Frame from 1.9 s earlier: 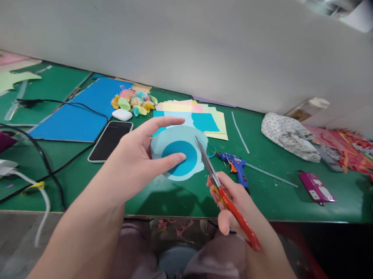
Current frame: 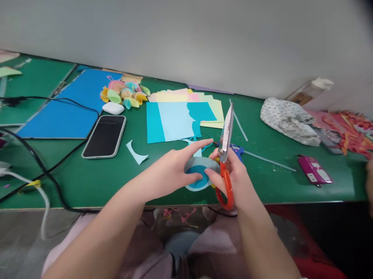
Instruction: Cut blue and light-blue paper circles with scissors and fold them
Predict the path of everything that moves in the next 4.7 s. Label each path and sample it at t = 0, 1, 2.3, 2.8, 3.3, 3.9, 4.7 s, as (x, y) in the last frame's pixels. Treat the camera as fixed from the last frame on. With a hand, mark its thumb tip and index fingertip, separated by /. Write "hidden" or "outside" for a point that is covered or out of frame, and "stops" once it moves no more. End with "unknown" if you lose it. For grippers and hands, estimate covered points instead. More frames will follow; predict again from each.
scissors with red and yellow handles: (224, 161) (198, 180) (205, 175) hidden hidden (206, 175) (206, 176)
blue and light-blue paper circle: (199, 174) (163, 119) (185, 131) (184, 130) (182, 129) (178, 128) (172, 126)
left hand: (202, 175)/(212, 141) (169, 117)/(144, 97) (188, 134)/(182, 130) (186, 133)/(179, 129) (185, 131)/(178, 125) (183, 130)/(155, 97) (179, 130)/(148, 87)
right hand: (205, 170)/(213, 161) (182, 226)/(185, 172) (198, 206)/(191, 165) unknown

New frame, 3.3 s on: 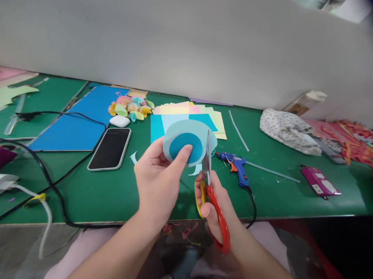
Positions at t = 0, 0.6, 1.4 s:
blue and light-blue paper circle: (186, 144) (183, 144) (178, 142)
left hand: (190, 146)/(183, 141) (188, 145)/(163, 117) (184, 146)/(157, 109)

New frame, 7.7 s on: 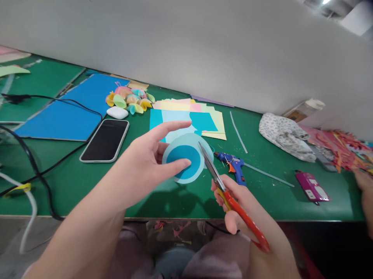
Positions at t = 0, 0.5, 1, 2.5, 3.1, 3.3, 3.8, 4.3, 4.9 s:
scissors with red and yellow handles: (225, 194) (232, 196) (240, 198) (243, 200) (248, 203) (250, 203) (254, 205) (254, 207) (252, 207)
blue and light-blue paper circle: (184, 159) (188, 164) (193, 170) (204, 182) (205, 186) (204, 188) (204, 192) (204, 196) (206, 199)
left hand: (193, 161)/(188, 125) (197, 165)/(195, 132) (201, 170)/(201, 141) (212, 183)/(215, 149) (211, 188)/(217, 156) (210, 189)/(217, 157) (210, 192)/(222, 166) (211, 197)/(225, 169) (210, 199)/(228, 172)
right hand: (226, 228)/(214, 194) (224, 225)/(223, 199) (230, 219)/(231, 203) (231, 189)/(236, 207) (235, 195)/(245, 208) (242, 228)/(247, 209) (246, 230)/(247, 212) (252, 233)/(253, 215) (248, 230)/(251, 214)

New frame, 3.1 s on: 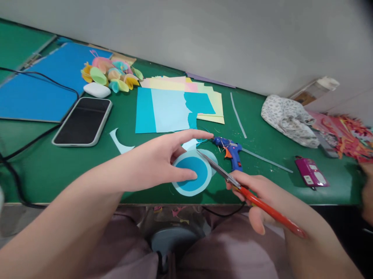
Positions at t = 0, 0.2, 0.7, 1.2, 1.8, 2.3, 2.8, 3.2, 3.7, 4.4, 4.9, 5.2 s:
scissors with red and yellow handles: (242, 191) (244, 191) (249, 193) (248, 195) (246, 195) (249, 195) (255, 198) (256, 198) (254, 198) (256, 196) (254, 184) (254, 179)
blue and light-blue paper circle: (192, 172) (191, 174) (190, 179) (191, 184) (192, 186) (193, 187) (192, 191) (191, 193) (194, 197) (192, 196) (190, 185) (186, 175)
left hand: (198, 174)/(209, 138) (197, 175)/(209, 140) (197, 179)/(214, 149) (198, 185)/(217, 153) (197, 187)/(220, 157) (198, 188)/(222, 157) (196, 196)/(224, 161) (195, 198)/(226, 170) (198, 202)/(230, 172) (201, 201)/(228, 178) (197, 191)/(225, 174) (194, 178)/(217, 162)
right hand: (226, 182)/(238, 195) (231, 220)/(239, 196) (237, 220)/(240, 200) (243, 222)/(247, 203) (240, 219)/(244, 202) (247, 231)/(241, 200) (261, 226)/(247, 206) (276, 224)/(253, 210) (268, 242)/(250, 210) (272, 218)/(253, 207) (260, 215)/(247, 195) (260, 207)/(244, 187)

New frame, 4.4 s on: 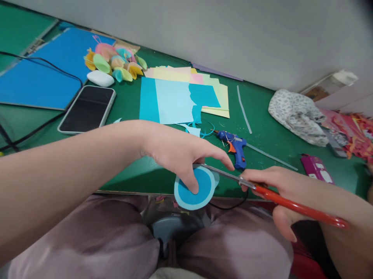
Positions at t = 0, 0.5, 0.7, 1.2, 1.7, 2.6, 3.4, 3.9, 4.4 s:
scissors with red and yellow handles: (259, 190) (258, 178) (258, 174) (259, 132) (249, 117) (232, 124) (201, 139) (198, 147) (195, 147)
blue and light-blue paper circle: (195, 187) (193, 176) (190, 166) (187, 149) (206, 116) (193, 120) (162, 93) (168, 99) (167, 99)
light-blue paper ring offcut: hidden hidden (205, 171) (192, 171) stops
left hand: (205, 191)/(232, 170) (200, 182)/(229, 167) (198, 169)/(221, 155) (197, 154)/(214, 118) (193, 92)/(187, 77) (198, 121)/(194, 128) (169, 89)/(162, 95) (172, 96)/(167, 104) (170, 93)/(164, 103)
right hand: (275, 212)/(256, 201) (263, 209)/(250, 188) (263, 201)/(248, 181) (230, 149)/(241, 134) (219, 117)/(236, 110) (209, 121)/(221, 118) (200, 164)/(183, 124) (165, 168)/(180, 131) (172, 182)/(178, 131)

